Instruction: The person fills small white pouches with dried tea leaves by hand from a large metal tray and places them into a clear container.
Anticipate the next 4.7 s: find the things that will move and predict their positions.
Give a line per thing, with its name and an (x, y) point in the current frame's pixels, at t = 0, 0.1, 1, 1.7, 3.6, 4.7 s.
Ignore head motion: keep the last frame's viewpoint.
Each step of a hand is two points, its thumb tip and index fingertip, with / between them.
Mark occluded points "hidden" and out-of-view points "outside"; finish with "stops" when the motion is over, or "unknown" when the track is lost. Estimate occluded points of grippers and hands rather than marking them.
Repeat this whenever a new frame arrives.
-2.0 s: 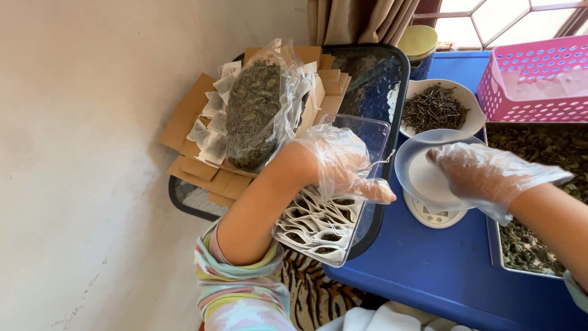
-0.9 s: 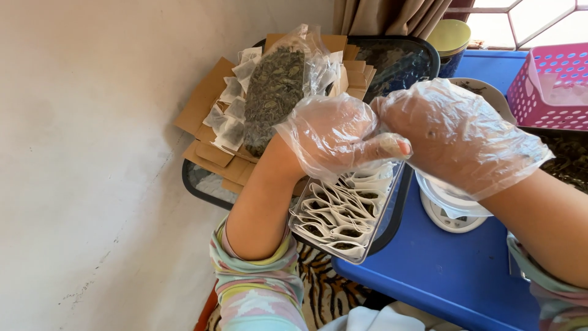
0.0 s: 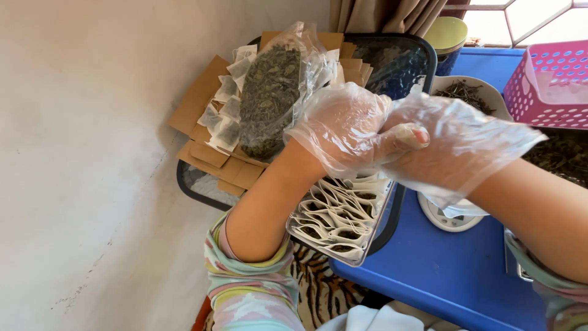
filled white tea pouch: hidden hidden hidden hidden (383, 162) (360, 148)
left hand: (418, 137)/(370, 135) (416, 132)/(371, 140) (413, 122)/(368, 135) (416, 139)/(359, 150) (401, 218)/(359, 175) (384, 202)/(393, 146)
right hand: (393, 129)/(408, 128) (403, 124)/(405, 85) (405, 163)/(421, 170) (417, 159)/(429, 156) outside (574, 306)/outside

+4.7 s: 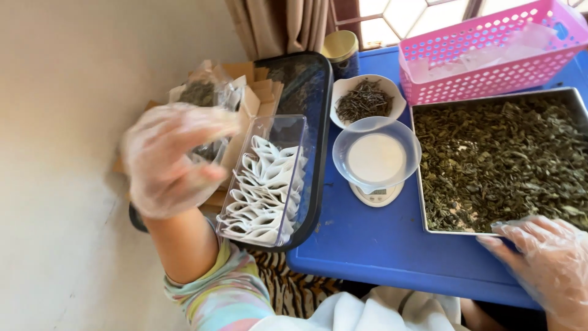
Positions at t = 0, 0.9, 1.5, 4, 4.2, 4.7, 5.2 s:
white drawstring tea pouch: hidden hidden hidden (465, 99) (463, 173) (460, 189) (458, 174)
left hand: (223, 174)/(229, 133) (482, 268)/(529, 255) (485, 265)/(510, 242) (489, 267)/(509, 241) (492, 257)/(507, 237) (465, 192)/(464, 158) (460, 184)/(456, 155)
right hand: (482, 239)/(499, 235) (510, 237)/(514, 235) (506, 139)/(505, 126) (564, 129)/(550, 116) (492, 172)/(484, 153) (475, 190)/(466, 188) (470, 163)/(478, 161)

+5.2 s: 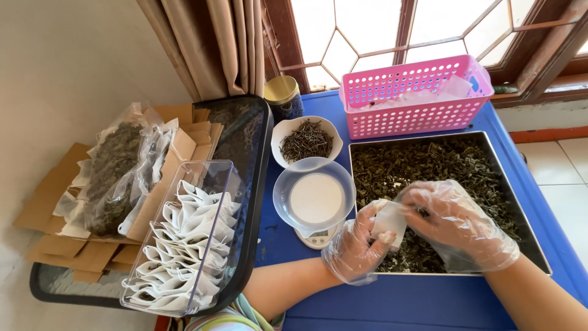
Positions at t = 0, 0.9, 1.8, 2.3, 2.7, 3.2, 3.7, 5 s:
white drawstring tea pouch: (390, 222) (375, 219) (382, 227) (379, 226) (379, 223) (381, 223) (383, 230) (385, 232)
left hand: (390, 234)/(385, 204) (381, 230)/(378, 206) (383, 232)/(390, 222) (386, 235)/(387, 220) (383, 232)/(384, 220) (379, 232)/(381, 214) (382, 232)/(382, 211) (382, 237)/(384, 207)
right hand: (399, 211)/(407, 208) (385, 234)/(388, 224) (389, 230)/(387, 236) (390, 230)/(387, 234) (388, 231)/(386, 233) (385, 235)/(392, 229) (392, 223)/(404, 231) (391, 230)/(397, 235)

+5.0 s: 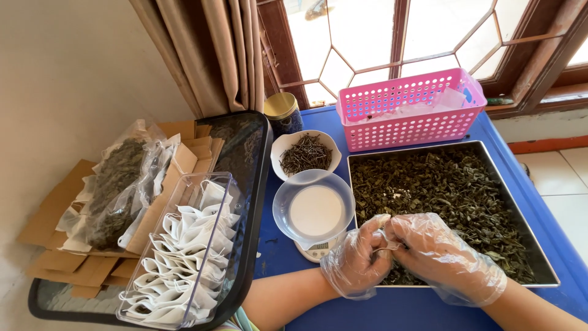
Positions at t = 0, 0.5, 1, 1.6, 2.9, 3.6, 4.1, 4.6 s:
white drawstring tea pouch: (387, 244) (386, 241) (389, 242) (394, 243) (395, 238) (399, 235) (399, 238) (395, 245)
left hand: (384, 248)/(385, 217) (387, 253)/(386, 219) (395, 261)/(392, 223) (393, 242)/(389, 236) (407, 249)/(400, 233) (404, 241)/(399, 234) (407, 246)/(404, 228) (408, 249)/(405, 229)
right hand: (393, 242)/(399, 246) (394, 240)/(401, 243) (393, 229)/(400, 240) (400, 237)/(404, 240) (408, 231)/(407, 221) (407, 228)/(408, 223) (410, 236)/(408, 227) (407, 242)/(409, 251)

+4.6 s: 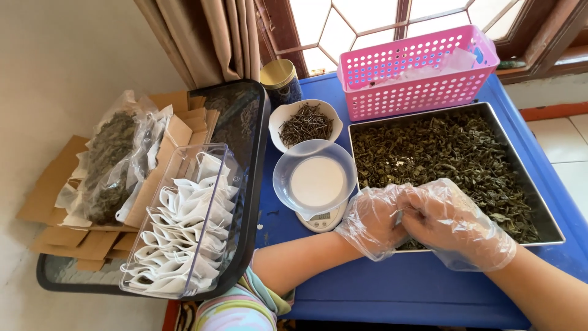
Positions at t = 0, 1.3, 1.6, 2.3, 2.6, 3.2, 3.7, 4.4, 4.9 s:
white drawstring tea pouch: (398, 212) (400, 209) (399, 207) (400, 207) (399, 205) (403, 207) (402, 200) (400, 213) (398, 212)
left hand: (411, 216)/(408, 197) (409, 215)/(399, 218) (402, 209)/(399, 215) (407, 210)/(408, 210) (399, 210)/(409, 195) (406, 214)/(411, 193) (403, 195)/(406, 190) (405, 213)/(402, 210) (406, 218)/(402, 206)
right hand: (410, 208)/(413, 217) (412, 203)/(411, 211) (415, 203)/(398, 198) (414, 201)/(406, 202) (412, 200)/(401, 187) (411, 190)/(415, 214) (410, 190)/(416, 205) (412, 206)/(404, 210) (410, 201)/(409, 209)

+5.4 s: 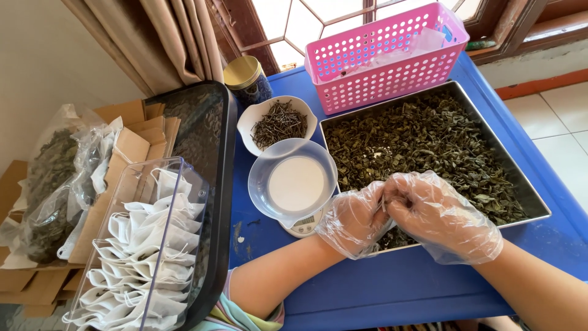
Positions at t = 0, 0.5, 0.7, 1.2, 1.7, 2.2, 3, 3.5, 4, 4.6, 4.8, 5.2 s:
white drawstring tea pouch: (383, 213) (385, 214) (385, 214) (385, 213) (388, 215) (383, 197) (387, 202) (392, 205) (392, 205) (391, 214) (392, 217) (385, 203)
left hand: (389, 212)/(385, 199) (391, 207)/(383, 204) (391, 214)/(384, 204) (388, 206)/(385, 200) (390, 206)/(384, 204) (354, 194)/(376, 200) (382, 198)/(388, 198) (381, 202)/(390, 204) (381, 207)/(390, 208) (384, 207)/(390, 208) (381, 212)/(390, 209) (390, 200)/(395, 202)
right hand: (391, 196)/(393, 208) (391, 193)/(396, 209) (390, 193)/(399, 211) (400, 202)/(392, 206) (401, 202)/(396, 209) (395, 196)/(396, 198) (392, 224)/(394, 218) (390, 226)/(393, 218) (385, 227)/(392, 220) (387, 235)/(394, 228) (388, 241)/(399, 233) (392, 218)/(393, 217)

